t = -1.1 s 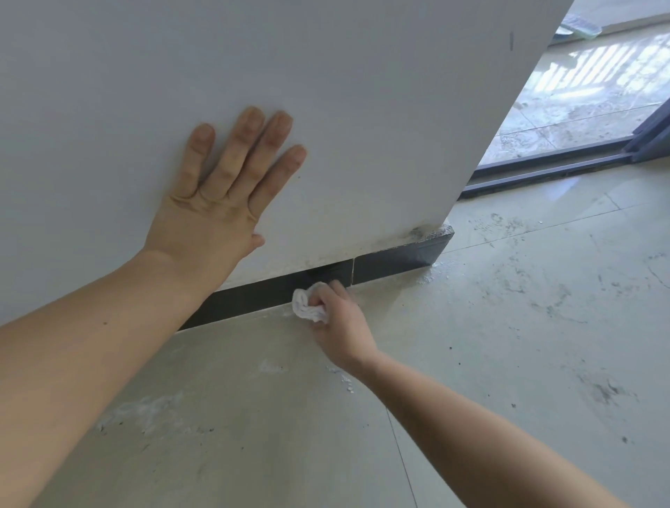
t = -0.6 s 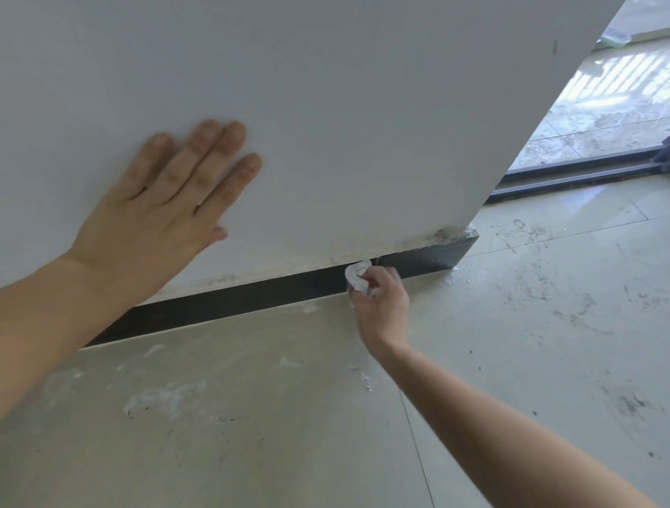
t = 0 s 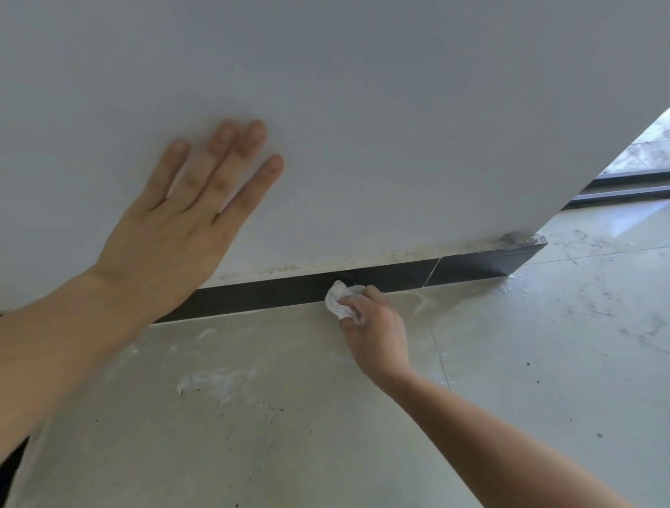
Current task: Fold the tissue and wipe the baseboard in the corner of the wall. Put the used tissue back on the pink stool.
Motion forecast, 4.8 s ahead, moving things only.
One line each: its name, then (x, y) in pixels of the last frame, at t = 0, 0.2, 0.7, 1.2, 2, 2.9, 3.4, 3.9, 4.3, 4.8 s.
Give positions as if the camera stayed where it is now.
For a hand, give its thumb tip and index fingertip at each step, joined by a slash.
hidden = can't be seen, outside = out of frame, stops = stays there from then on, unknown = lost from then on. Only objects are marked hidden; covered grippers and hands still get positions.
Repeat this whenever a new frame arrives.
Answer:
white tissue: (340, 300) (318, 295) (234, 321) (255, 348) hidden hidden hidden hidden hidden hidden
left hand: (224, 201)/(262, 146) (158, 204)/(209, 159) (149, 219)/(206, 167) (75, 398)/(68, 336) unknown
right hand: (347, 312)/(337, 299) (323, 298)/(318, 306) (244, 329)/(234, 315) (266, 354)/(268, 366) unknown

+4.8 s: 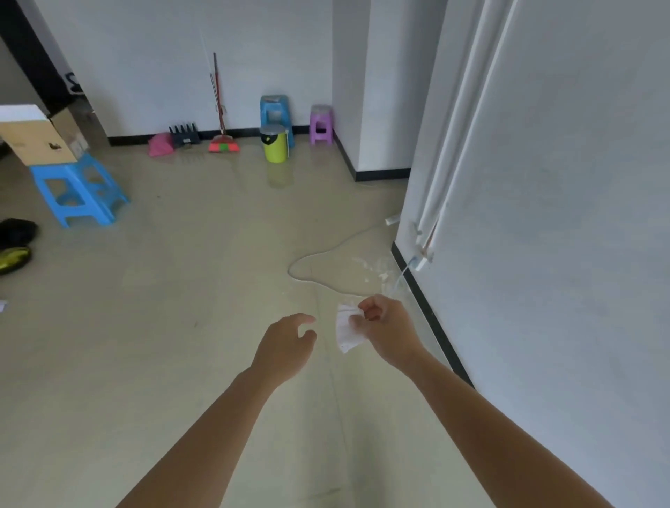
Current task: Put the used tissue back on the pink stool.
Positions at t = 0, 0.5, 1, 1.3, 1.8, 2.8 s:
white tissue: (349, 327) (311, 174) (278, 114) (281, 97) (286, 66) (305, 57)
left hand: (309, 331)/(315, 316) (286, 177)/(288, 174) (260, 120)/(261, 118) (261, 104)/(261, 100) (278, 77)/(279, 78) (302, 60)/(303, 60)
right hand: (354, 318)/(357, 313) (312, 171)/(313, 169) (282, 110)/(282, 110) (282, 94)/(283, 94) (289, 65)/(288, 61) (308, 55)/(307, 56)

